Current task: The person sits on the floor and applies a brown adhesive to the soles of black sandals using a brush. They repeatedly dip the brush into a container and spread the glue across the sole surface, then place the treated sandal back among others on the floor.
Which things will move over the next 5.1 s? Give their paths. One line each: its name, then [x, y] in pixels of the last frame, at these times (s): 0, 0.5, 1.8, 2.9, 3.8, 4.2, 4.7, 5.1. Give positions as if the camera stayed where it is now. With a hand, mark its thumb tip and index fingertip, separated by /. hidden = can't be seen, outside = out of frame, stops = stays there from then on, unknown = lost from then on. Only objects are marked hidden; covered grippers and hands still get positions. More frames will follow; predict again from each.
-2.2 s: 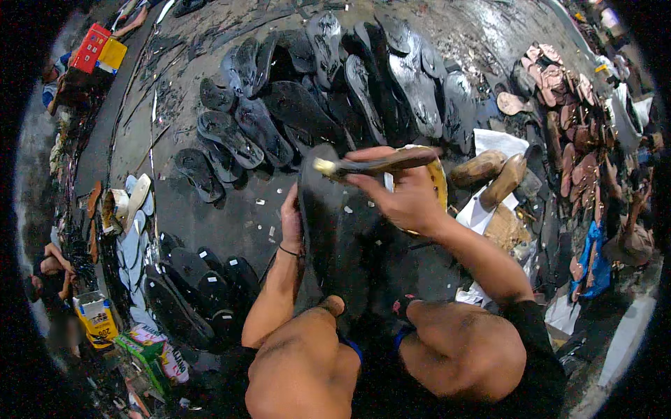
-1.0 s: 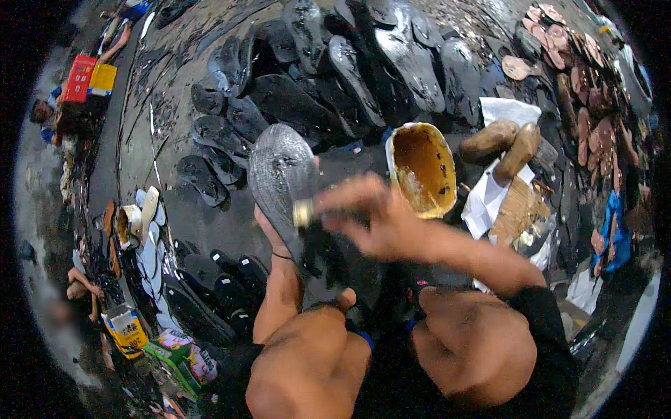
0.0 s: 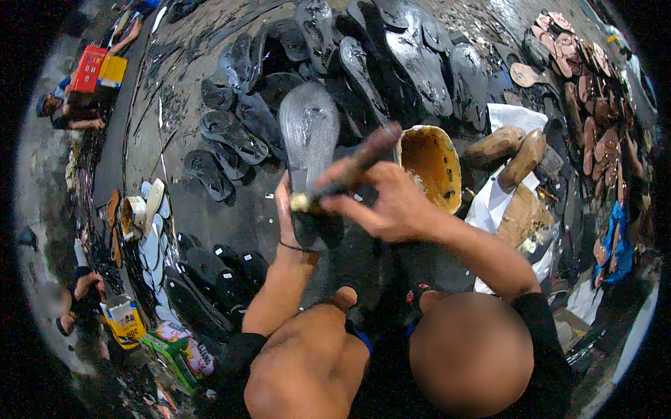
wooden-handled glue brush: [346, 173] [350, 252] [471, 160] [470, 244] [394, 121] [391, 114] [406, 184] [463, 237]
black sandal: [311, 162] [280, 154] [193, 124] stops
black sandal: hidden hidden hidden [324, 212] [328, 210] [319, 208] [295, 231] [287, 231]
left hand: [288, 174]/[310, 165] [264, 162]/[292, 155] [227, 180]/[234, 175] [327, 248]/[316, 235] [292, 196]/[317, 182] [286, 198]/[308, 184] [275, 224]/[286, 214] [306, 280]/[328, 279]
right hand: [333, 205]/[325, 184] [346, 253]/[323, 238] [453, 168]/[462, 156] [466, 248]/[469, 241] [364, 146]/[362, 131] [363, 136]/[364, 118] [385, 199]/[386, 185] [460, 225]/[461, 213]

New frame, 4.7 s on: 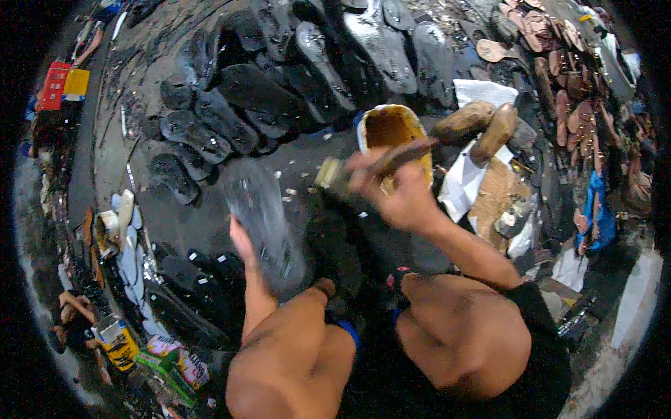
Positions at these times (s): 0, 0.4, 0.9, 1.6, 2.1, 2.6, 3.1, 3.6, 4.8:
wooden-handled glue brush: [375, 166] [441, 216] [307, 124] [307, 303] [322, 202] [410, 169] [437, 133] [447, 174] [430, 173]
black sandal: [264, 225] [259, 225] [272, 162] [262, 142] [245, 153] [163, 192] [158, 208] stops
black sandal: hidden hidden hidden hidden hidden hidden hidden [217, 297] [230, 280]
left hand: [244, 219]/[255, 207] [281, 277]/[304, 273] [253, 172]/[284, 161] [236, 167]/[272, 144] [233, 158]/[261, 145] [160, 201]/[160, 191] [206, 313]/[197, 317] [220, 338]/[210, 328] [297, 358]/[286, 325]
right hand: [355, 183]/[355, 168] [438, 204]/[438, 192] [293, 156]/[274, 138] [308, 277]/[278, 273] [307, 208]/[280, 200] [383, 193]/[383, 182] [419, 138]/[428, 130] [426, 183]/[436, 174] [418, 181]/[432, 179]

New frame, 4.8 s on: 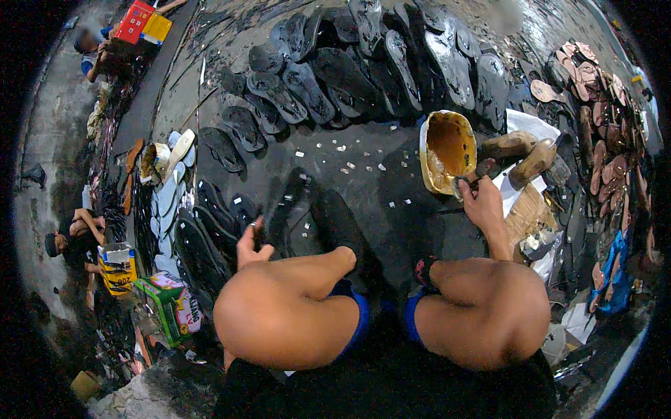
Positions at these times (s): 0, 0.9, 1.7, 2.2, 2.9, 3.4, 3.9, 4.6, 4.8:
wooden-handled glue brush: [472, 178] [470, 182] [425, 88] [421, 77] [462, 140] [464, 124] [401, 124] [387, 174] [405, 173]
black sandal: [302, 225] [378, 205] [350, 165] [359, 161] [332, 189] [334, 122] [326, 102] [365, 93] [313, 87]
black sandal: [285, 204] [312, 166] stops
left hand: [322, 291]/[321, 260] [388, 231]/[384, 196] [325, 142]/[356, 135] [337, 130]/[367, 119] [319, 171]/[338, 168] [317, 128]/[342, 127] [314, 107]/[338, 104] [338, 112]/[356, 107] [292, 95]/[305, 83]
right hand: [461, 181]/[473, 185] [461, 184]/[460, 190] [413, 102]/[411, 95] [402, 93]/[400, 80] [453, 143]/[459, 137] [435, 134]/[431, 122] [373, 150]/[364, 128] [372, 186]/[351, 155] [388, 187]/[384, 173]

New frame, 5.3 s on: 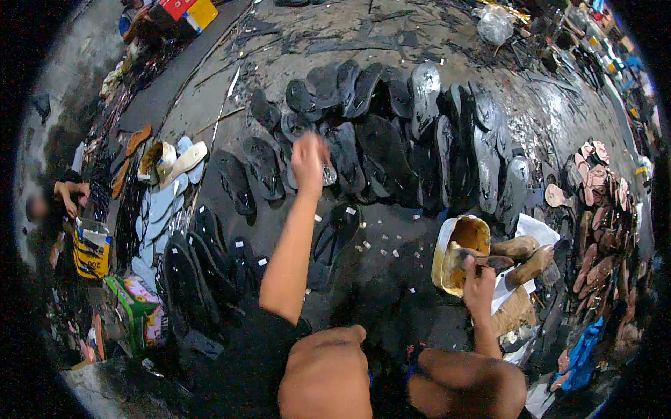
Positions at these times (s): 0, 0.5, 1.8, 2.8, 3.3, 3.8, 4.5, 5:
wooden-handled glue brush: [482, 260] [491, 281] [471, 191] [507, 265] [420, 311] [405, 313] [492, 321] [499, 239]
black sandal: [334, 235] [352, 267] [425, 261] [372, 223] [409, 201] [463, 205] [512, 159] [515, 171]
left hand: [313, 138]/[318, 142] [354, 283]/[351, 259] [351, 223]/[377, 214] [327, 217]/[351, 224] [356, 196]/[376, 194] [391, 202]/[414, 205] [496, 165]/[494, 164] [301, 301]/[292, 291]
right hand: [466, 258]/[467, 254] [472, 288]/[478, 289] [451, 203]/[457, 189] [477, 276]/[478, 261] [408, 307]/[406, 283] [409, 286]/[402, 271] [481, 320]/[484, 314] [471, 245]/[479, 237]

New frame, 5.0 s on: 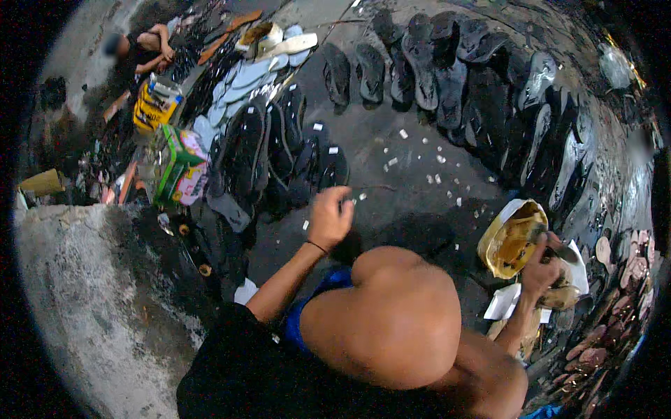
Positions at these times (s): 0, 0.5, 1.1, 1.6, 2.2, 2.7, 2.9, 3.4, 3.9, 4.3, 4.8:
wooden-handled glue brush: [551, 244] [505, 284] [491, 200] [543, 164] [467, 235] [505, 293] [558, 273] [502, 244] [511, 186] [461, 271] [523, 236]
black sandal: [333, 176] [428, 192] [466, 184] [463, 203] [434, 154] [407, 168] [438, 146] [507, 126] [515, 156] [502, 133] [411, 164]
left hand: [353, 205]/[350, 192] [424, 214]/[428, 194] [449, 152]/[465, 155] [449, 162]/[466, 167] [415, 121]/[431, 121] [366, 169]/[383, 174] [409, 138]/[426, 148] [478, 116]/[498, 133] [486, 135]/[506, 149] [484, 119]/[504, 130] [387, 173]/[388, 162]
right hand: [527, 234]/[535, 233] [499, 287]/[507, 290] [496, 191]/[501, 175] [521, 179]/[530, 172] [466, 232]/[471, 221] [501, 294]/[512, 285] [546, 269]/[542, 258] [493, 226]/[504, 196] [499, 197]/[505, 173] [455, 245]/[456, 221] [491, 228]/[496, 221]

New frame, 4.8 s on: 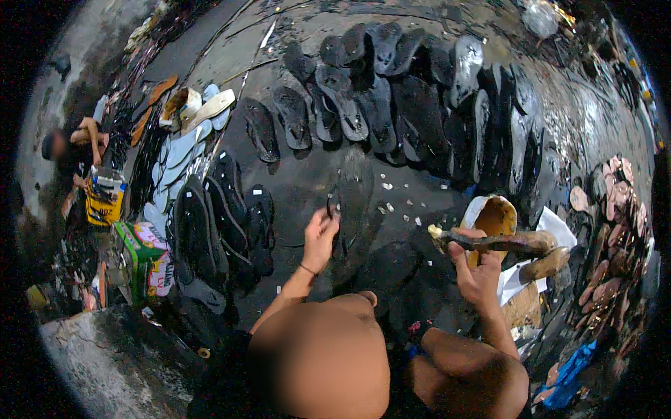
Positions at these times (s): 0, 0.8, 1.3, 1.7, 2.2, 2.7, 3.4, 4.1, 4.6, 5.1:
wooden-handled glue brush: [488, 242] [506, 259] [497, 251] [443, 200] [504, 155] [420, 267] [509, 254] [415, 313] [408, 296] [476, 246]
black sandal: [352, 204] [297, 111] stops
black sandal: [259, 223] [285, 226] [375, 207] [395, 218] [404, 219] [367, 196] [388, 183] [423, 157] [413, 156] [364, 123]
left hand: [332, 218]/[330, 206] [285, 248]/[281, 238] [394, 208]/[393, 187] [380, 192]/[394, 185] [380, 194]/[401, 185] [333, 158]/[344, 153] [369, 180]/[390, 187] [403, 151]/[426, 157] [387, 153]/[409, 158] [348, 142]/[349, 135]
right hand: [451, 247]/[455, 236] [504, 257]/[511, 255] [483, 259]/[483, 247] [446, 202]/[444, 185] [476, 173]/[483, 159] [425, 265]/[424, 252] [482, 265]/[483, 249] [419, 283]/[413, 270] [413, 287]/[407, 266] [458, 252]/[460, 245]

